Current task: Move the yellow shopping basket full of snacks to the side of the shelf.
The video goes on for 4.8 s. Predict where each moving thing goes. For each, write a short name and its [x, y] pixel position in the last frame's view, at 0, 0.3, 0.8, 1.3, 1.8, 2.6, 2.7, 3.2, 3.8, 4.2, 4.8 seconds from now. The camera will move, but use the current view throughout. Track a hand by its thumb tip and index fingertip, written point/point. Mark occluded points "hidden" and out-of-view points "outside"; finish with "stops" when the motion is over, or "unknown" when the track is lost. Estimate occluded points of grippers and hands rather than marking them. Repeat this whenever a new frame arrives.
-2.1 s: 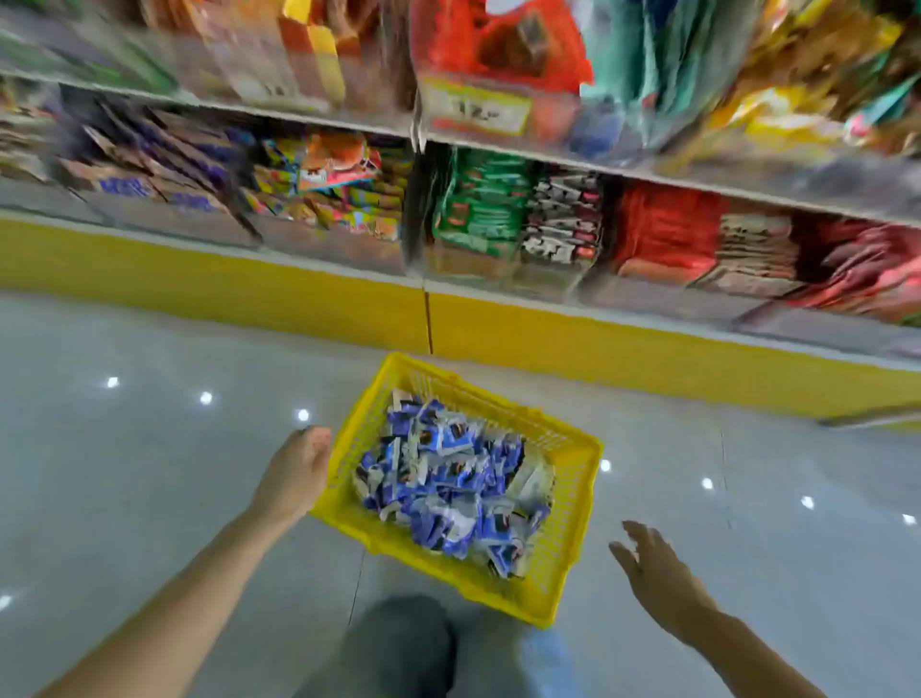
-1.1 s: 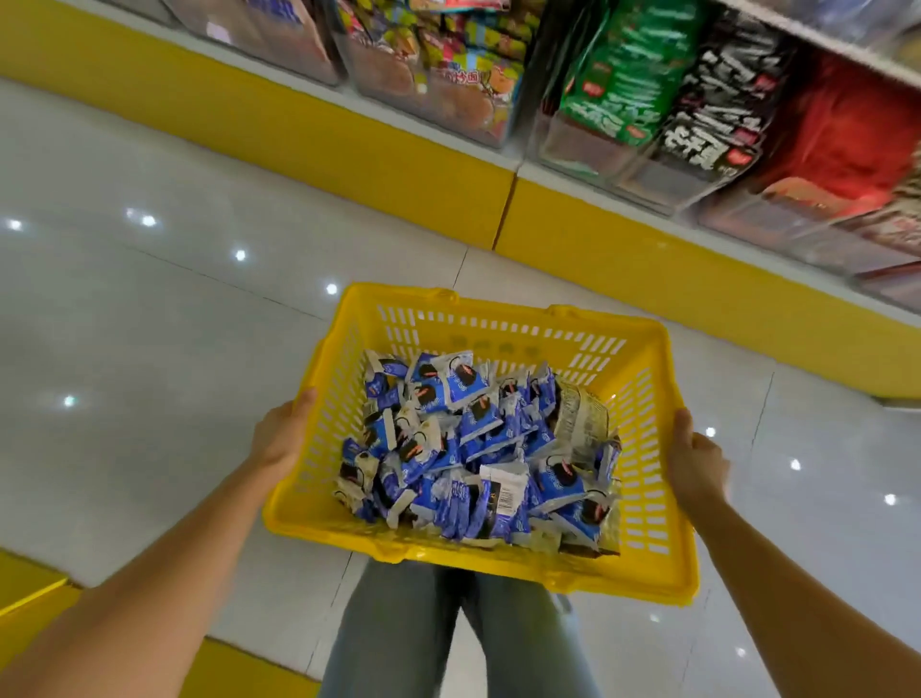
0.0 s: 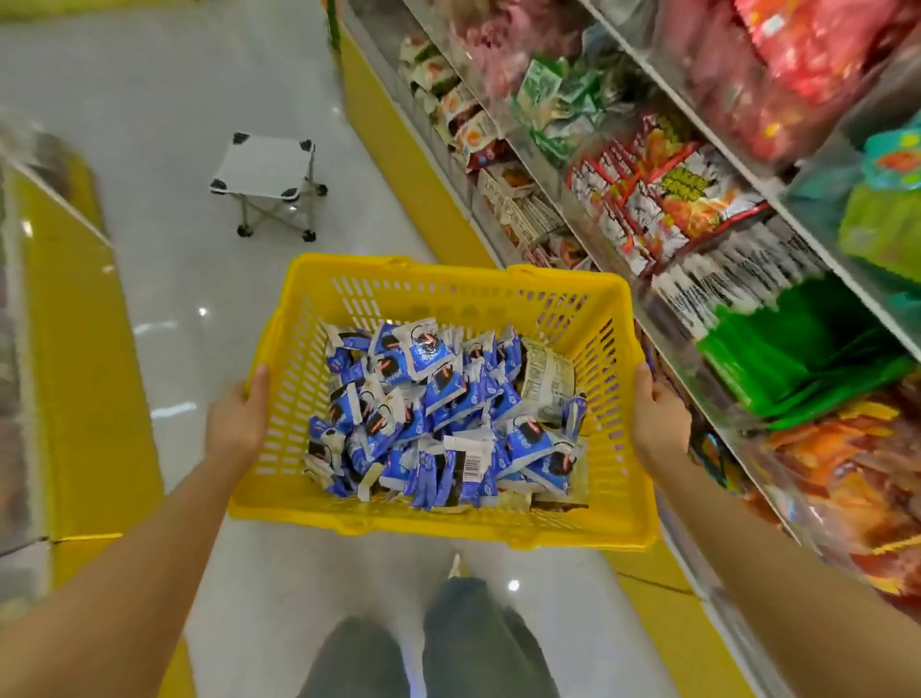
yellow shopping basket: [449, 403] [358, 311] [260, 162] [209, 45] outside outside outside outside [275, 10] [277, 37] [279, 48]
left hand: [259, 362]/[263, 390] [167, 305]/[191, 343] [89, 157]/[114, 212] [60, 48]/[77, 83] outside/[99, 15] outside outside outside outside outside/[231, 22] [227, 19]/[226, 43]
right hand: [646, 363]/[636, 409] [515, 232]/[514, 277] [398, 93]/[407, 125] outside/[338, 9] outside outside outside [349, 6]/[331, 16] [333, 17]/[327, 41] [329, 49]/[323, 65] [334, 42]/[329, 58]

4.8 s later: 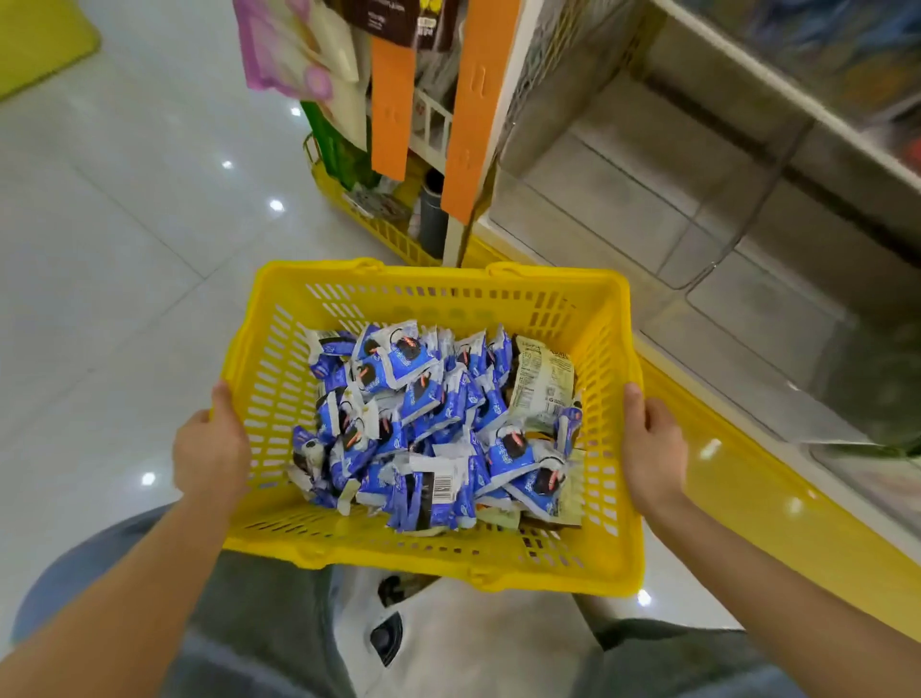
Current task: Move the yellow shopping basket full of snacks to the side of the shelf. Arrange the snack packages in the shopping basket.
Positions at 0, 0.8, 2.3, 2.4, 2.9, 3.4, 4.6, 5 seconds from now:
yellow shopping basket: [437, 426] [396, 430] [378, 434] stops
blue and white cookie packet: hidden hidden [418, 438] [438, 422] [410, 450] [392, 407] [377, 455] [350, 466]
left hand: [214, 383]/[226, 420] [223, 432]/[234, 452] [365, 424]/[342, 410] [395, 426]/[380, 422] [406, 421]/[425, 416] [403, 392]/[401, 399] [364, 424]/[385, 418] [357, 444]/[357, 426]
right hand: [632, 386]/[623, 425] [534, 390]/[536, 412] [415, 438]/[432, 436] [434, 414]/[449, 415] [428, 435]/[427, 431] [438, 405]/[434, 393] [375, 430]/[376, 424] [452, 472]/[441, 440]

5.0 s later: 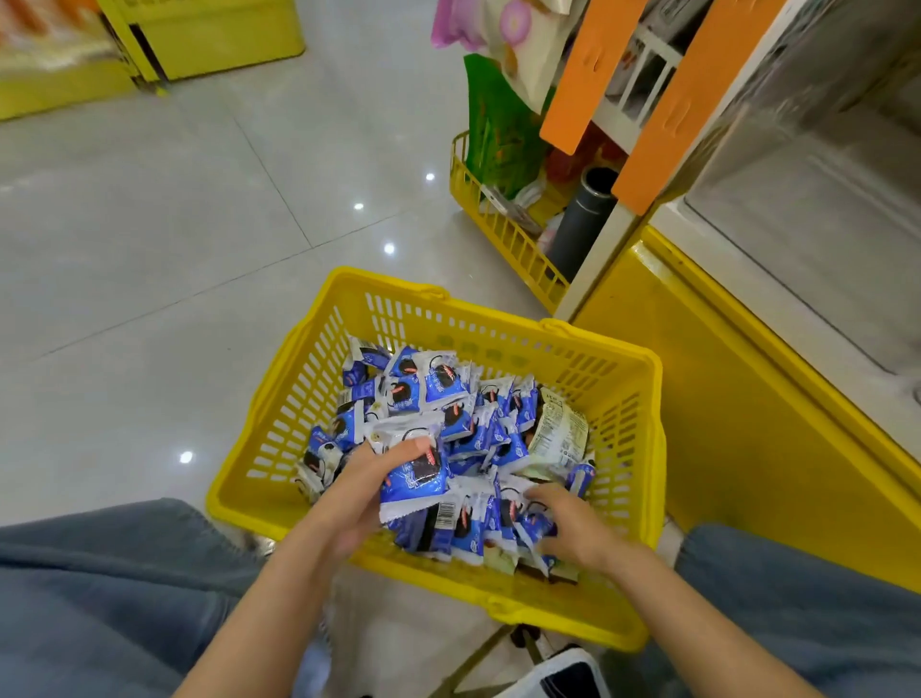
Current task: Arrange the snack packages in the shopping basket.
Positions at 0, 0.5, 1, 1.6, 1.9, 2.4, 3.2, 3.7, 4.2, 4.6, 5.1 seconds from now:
blue and white cookie packet: [413, 471] [395, 431] [369, 440] [362, 427] [362, 427] [362, 427] [362, 427] [362, 427] [362, 427] hidden hidden
blue and white cookie packet: [534, 524] [514, 449] [542, 448] hidden hidden hidden hidden hidden hidden hidden hidden
blue and white cookie packet: hidden hidden hidden [562, 477] [530, 473] [466, 479] [416, 475] [414, 456] [490, 387] hidden hidden
blue and white cookie packet: hidden hidden hidden hidden hidden hidden [478, 478] [506, 470] [554, 384] stops
left hand: [431, 443]/[434, 424] [407, 401]/[409, 388] [389, 427]/[354, 386] [490, 522]/[472, 468] [476, 503]/[468, 501] [450, 439]/[470, 448] [435, 448]/[427, 432] [425, 432]/[407, 420] [500, 383]/[478, 364] [378, 398]/[367, 380] [393, 462]/[379, 436]
right hand: [529, 541]/[521, 491] [491, 454]/[518, 449] [534, 457]/[547, 419] [563, 469]/[556, 464] [552, 469]/[551, 465] [477, 496]/[477, 494] [465, 480]/[497, 480] [516, 480]/[523, 480] [571, 394]/[589, 396] [481, 494]/[470, 456] [441, 506]/[446, 484]

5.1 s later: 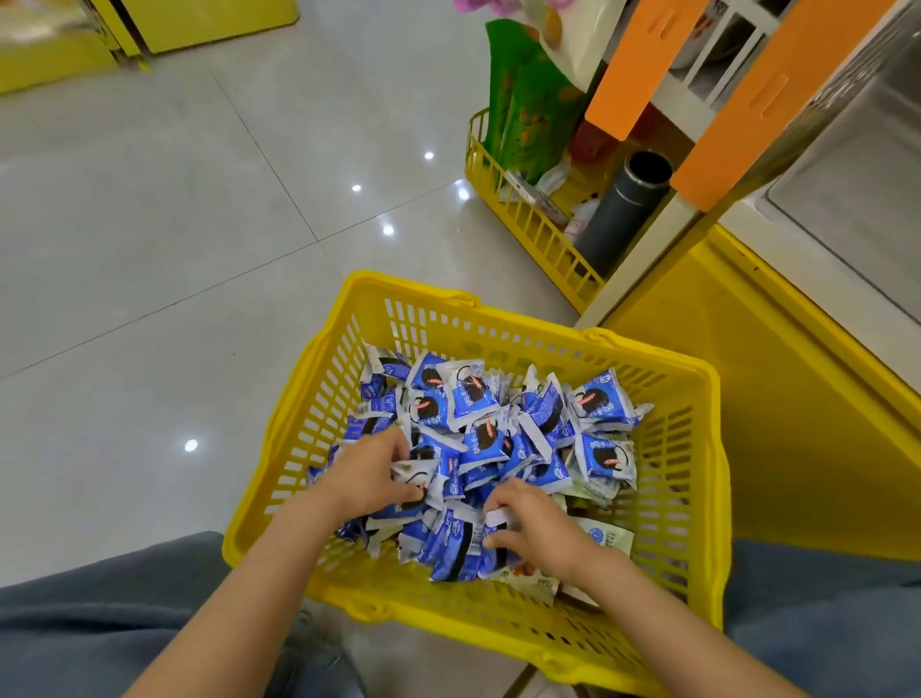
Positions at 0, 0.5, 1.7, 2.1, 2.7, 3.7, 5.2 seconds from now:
yellow shopping basket: [497, 486] [497, 486] [497, 486] [504, 490] [515, 518] [504, 516] [504, 516]
blue and white cookie packet: [498, 533] [461, 550] [509, 551] hidden hidden hidden hidden
left hand: [422, 488]/[406, 461] [426, 473]/[416, 460] [448, 507]/[450, 483] [281, 445]/[279, 466] [272, 514]/[265, 492] [502, 456]/[482, 418] [590, 525]/[581, 486]
right hand: [478, 537]/[480, 510] [451, 565]/[460, 511] [503, 517]/[505, 503] [610, 443]/[633, 438] [493, 443]/[527, 394] [634, 422]/[649, 388] [633, 492]/[640, 435]

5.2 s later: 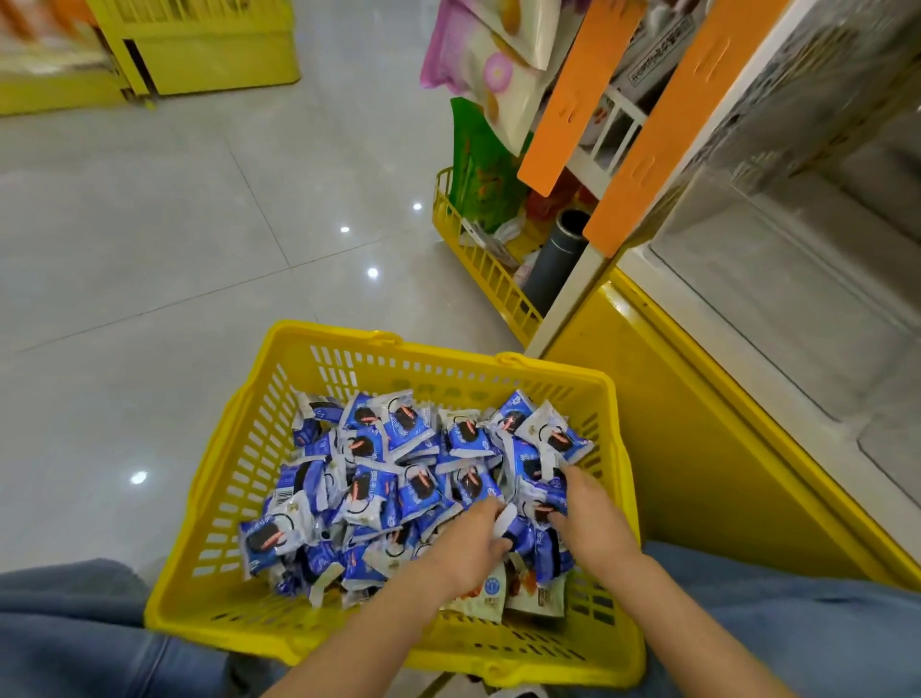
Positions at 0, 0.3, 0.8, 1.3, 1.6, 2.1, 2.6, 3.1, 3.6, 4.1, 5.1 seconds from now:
blue and white cookie packet: hidden [365, 493] [363, 491] [350, 489] [321, 509] [151, 484] [155, 488] [149, 495] [308, 497] [494, 459] hidden
blue and white cookie packet: [275, 534] [275, 534] [275, 534] [275, 534] [275, 534] [275, 534] [259, 552] [255, 585] [409, 557] [543, 460] hidden
left hand: [508, 532]/[504, 497] [311, 453]/[305, 421] [206, 473]/[218, 499] [195, 510]/[175, 491] [311, 497]/[342, 500] [193, 465]/[186, 454] [191, 467]/[188, 459] [188, 477]/[184, 468] [338, 491]/[317, 473] [508, 477]/[462, 444] [203, 482]/[217, 515]
right hand: [548, 502]/[558, 450] [405, 491]/[416, 447] [347, 497]/[379, 516] [345, 502]/[385, 466] [312, 525]/[332, 505] [289, 523]/[319, 480] [243, 542]/[303, 484] [251, 575]/[283, 541] [413, 540]/[413, 517] [549, 454]/[562, 428] [258, 487]/[323, 463]

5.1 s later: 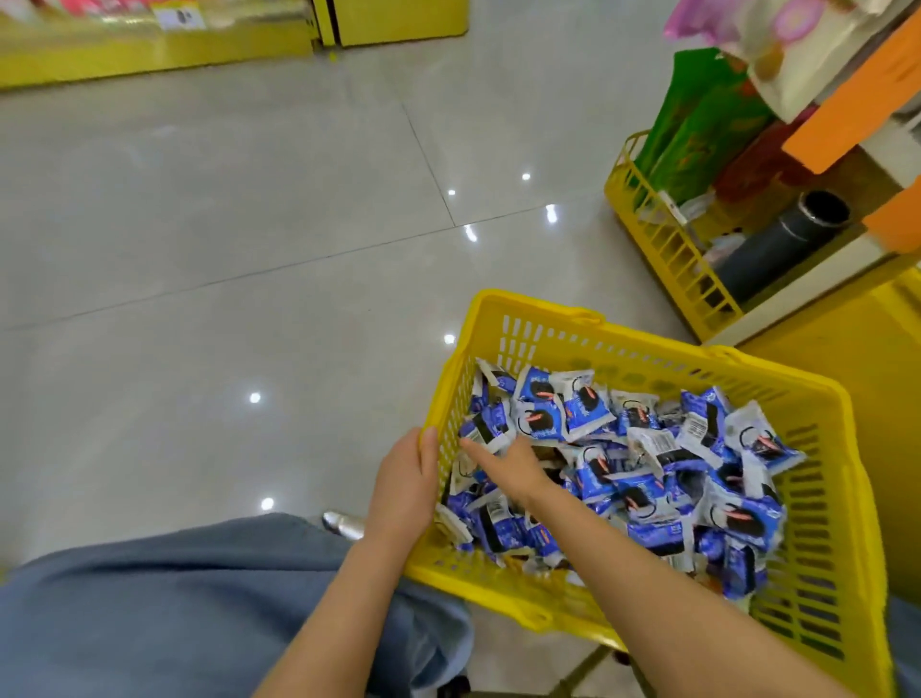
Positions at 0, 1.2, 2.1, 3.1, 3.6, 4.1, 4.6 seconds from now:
blue and white cookie packet: [489, 427] [647, 457] hidden hidden hidden hidden hidden
blue and white cookie packet: hidden hidden [551, 529] [453, 441] [398, 430] [401, 427] [646, 534]
blue and white cookie packet: hidden hidden hidden [458, 509] [456, 489] [466, 514] [722, 552]
left hand: [431, 425]/[438, 457] [595, 499]/[576, 469] [439, 449]/[417, 418] [445, 431]/[455, 425] [391, 420]/[397, 416] [393, 416]/[398, 410] [650, 542]/[634, 516]
right hand: [457, 437]/[500, 424] [681, 467]/[671, 485] [552, 517]/[548, 486] [507, 459]/[507, 437] [427, 525]/[459, 483] [474, 494]/[474, 482] [701, 498]/[694, 509]

